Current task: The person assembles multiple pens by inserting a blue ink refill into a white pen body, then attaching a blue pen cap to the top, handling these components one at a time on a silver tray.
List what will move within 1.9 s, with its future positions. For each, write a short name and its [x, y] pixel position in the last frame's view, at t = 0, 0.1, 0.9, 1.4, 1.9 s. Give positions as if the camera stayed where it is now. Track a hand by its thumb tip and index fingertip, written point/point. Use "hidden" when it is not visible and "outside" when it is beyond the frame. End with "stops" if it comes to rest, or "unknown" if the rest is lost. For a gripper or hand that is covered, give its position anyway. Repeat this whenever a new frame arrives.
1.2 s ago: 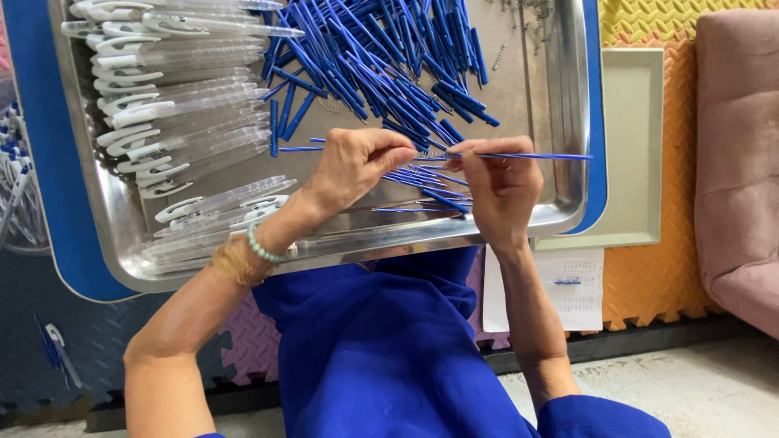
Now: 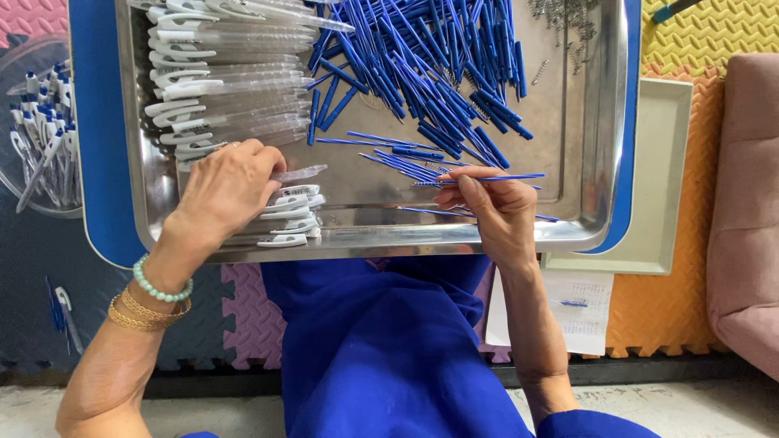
blue ink refill with spring: [480, 179] [482, 179] [496, 217] [508, 187] [475, 172]
translucent white pen body: [263, 180] [262, 178] [346, 145] [391, 160] [391, 176]
left hand: [275, 188]/[274, 175] [275, 187]/[275, 169] [319, 125]/[316, 119] [368, 154]/[387, 151] [415, 188]/[424, 169]
right hand: [464, 181]/[453, 174] [466, 180]/[455, 173] [467, 204]/[461, 200] [476, 180]/[466, 173] [455, 197]/[451, 157]

